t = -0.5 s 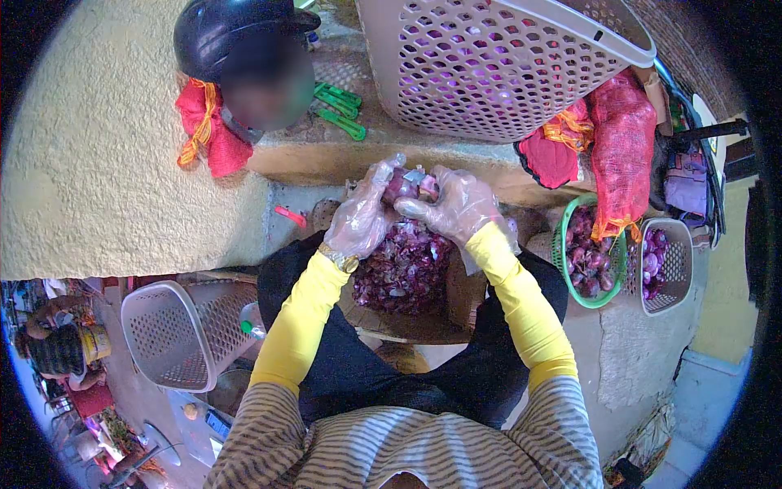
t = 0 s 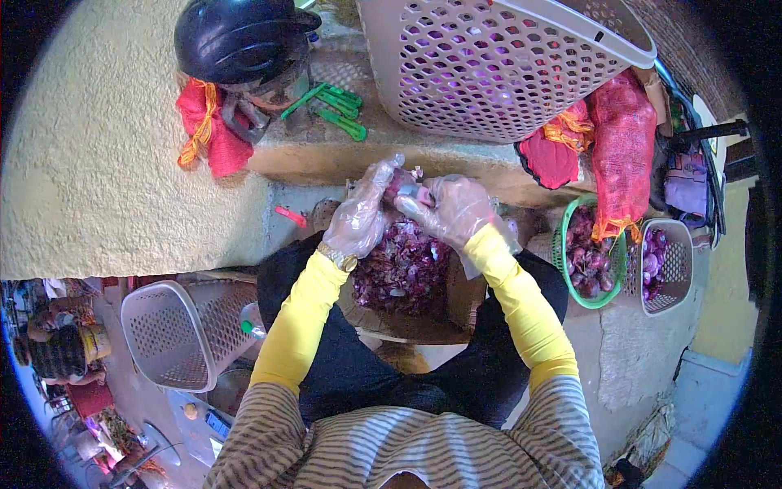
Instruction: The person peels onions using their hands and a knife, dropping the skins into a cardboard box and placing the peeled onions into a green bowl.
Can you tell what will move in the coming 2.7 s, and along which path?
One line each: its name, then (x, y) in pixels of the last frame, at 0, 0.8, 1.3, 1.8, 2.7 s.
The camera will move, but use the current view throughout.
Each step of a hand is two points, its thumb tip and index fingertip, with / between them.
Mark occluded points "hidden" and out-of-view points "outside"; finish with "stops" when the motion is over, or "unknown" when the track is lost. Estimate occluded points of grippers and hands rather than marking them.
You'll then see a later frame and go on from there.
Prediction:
red onion: (402, 187) (387, 182) (385, 165) (402, 177) (411, 185)
pink-handled knife: (425, 196) (421, 210) (457, 232) (457, 238) (439, 212)
left hand: (391, 178)/(402, 162) (367, 161)/(391, 160) (398, 177)/(380, 137) (417, 198)/(394, 146) (424, 206)/(401, 155)
right hand: (396, 207)/(429, 202) (395, 223)/(418, 209) (449, 199)/(439, 196) (461, 229)/(447, 217) (442, 250)/(452, 195)

